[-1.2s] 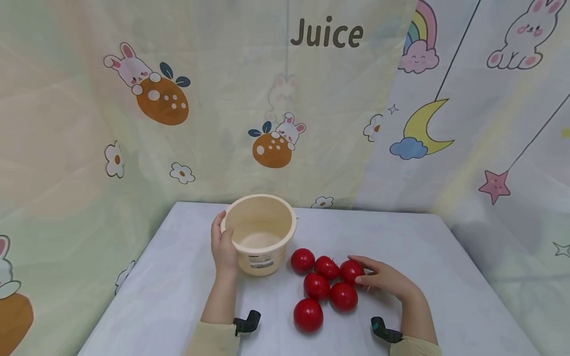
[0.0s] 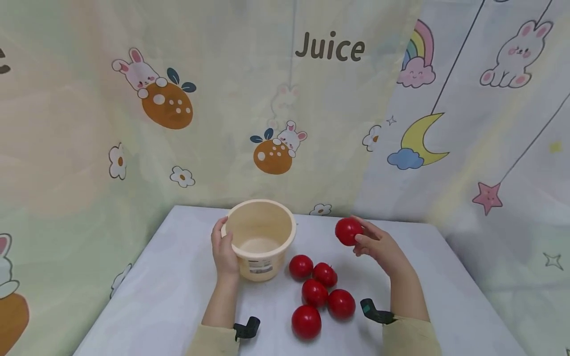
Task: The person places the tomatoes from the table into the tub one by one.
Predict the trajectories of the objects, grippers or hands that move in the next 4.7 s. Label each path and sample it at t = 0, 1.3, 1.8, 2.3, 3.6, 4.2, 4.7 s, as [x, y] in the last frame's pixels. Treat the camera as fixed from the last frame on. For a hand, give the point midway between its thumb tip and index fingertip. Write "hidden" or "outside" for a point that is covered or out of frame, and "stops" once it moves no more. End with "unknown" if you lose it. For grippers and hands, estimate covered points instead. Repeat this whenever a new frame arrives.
red tomato: [348, 231] [255, 235] [252, 245] [267, 253] stops
right hand: [355, 229] [253, 230] [247, 246] [247, 239] [341, 261] [337, 272] [332, 277]

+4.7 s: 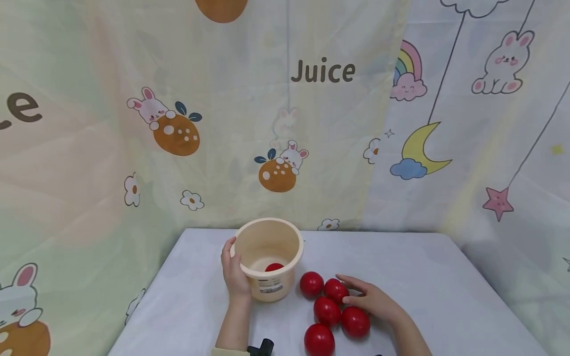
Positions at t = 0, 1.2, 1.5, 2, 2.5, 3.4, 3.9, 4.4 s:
red tomato: [336, 291] [339, 289] [341, 286] [345, 275] [339, 254] [313, 231] [283, 233] [263, 239]
right hand: [342, 290] [345, 289] [348, 285] [352, 275] [348, 254] [320, 230] [289, 231] [269, 237]

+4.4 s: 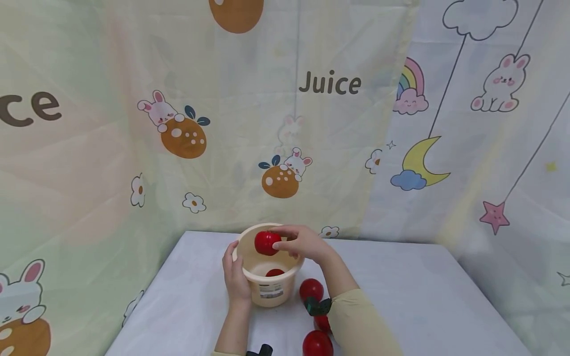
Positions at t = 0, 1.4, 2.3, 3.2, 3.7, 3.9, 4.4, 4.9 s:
red tomato: [267, 242] [266, 266] stops
right hand: [272, 241] [259, 256] [273, 243] [325, 267] [351, 306] [354, 318] [357, 324] [358, 326]

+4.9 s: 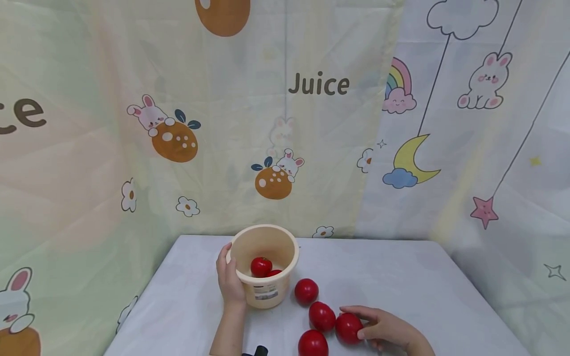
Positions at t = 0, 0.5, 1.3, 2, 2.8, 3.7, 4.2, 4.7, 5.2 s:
red tomato: [349, 327] [348, 328] [350, 327] [352, 318] [345, 285] [314, 253] [292, 251] [274, 250] [259, 253]
right hand: [352, 324] [351, 323] [353, 321] [355, 312] [348, 281] [316, 251] [292, 247] [274, 246] [258, 250]

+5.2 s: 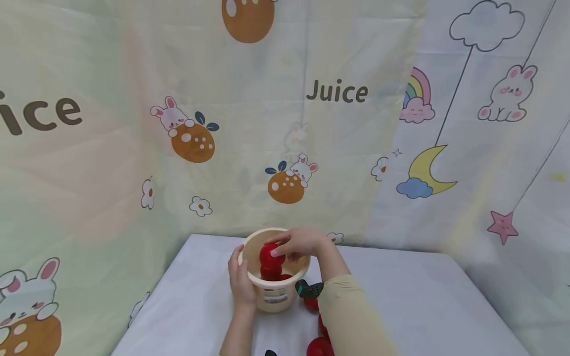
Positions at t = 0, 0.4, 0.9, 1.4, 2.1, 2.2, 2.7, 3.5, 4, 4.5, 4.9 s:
right hand: [270, 253] [264, 260] [262, 258] [272, 249] [326, 268] [331, 278] [340, 312] [342, 324] stops

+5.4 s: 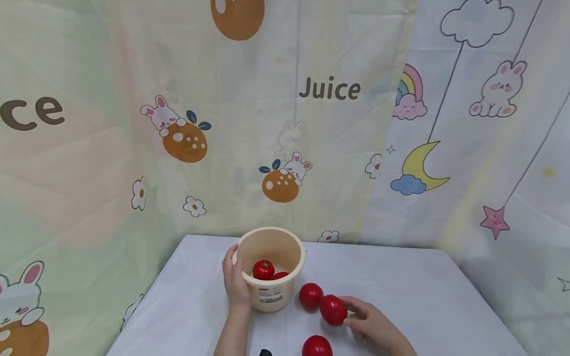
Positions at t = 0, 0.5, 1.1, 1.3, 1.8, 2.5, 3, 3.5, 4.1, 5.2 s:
red tomato: [333, 310] [337, 283] [328, 254] [321, 247] [298, 240] [270, 257] [252, 270] stops
right hand: [341, 311] [345, 285] [336, 256] [330, 249] [306, 241] [277, 241] [269, 247] [269, 247] [273, 244] [315, 257]

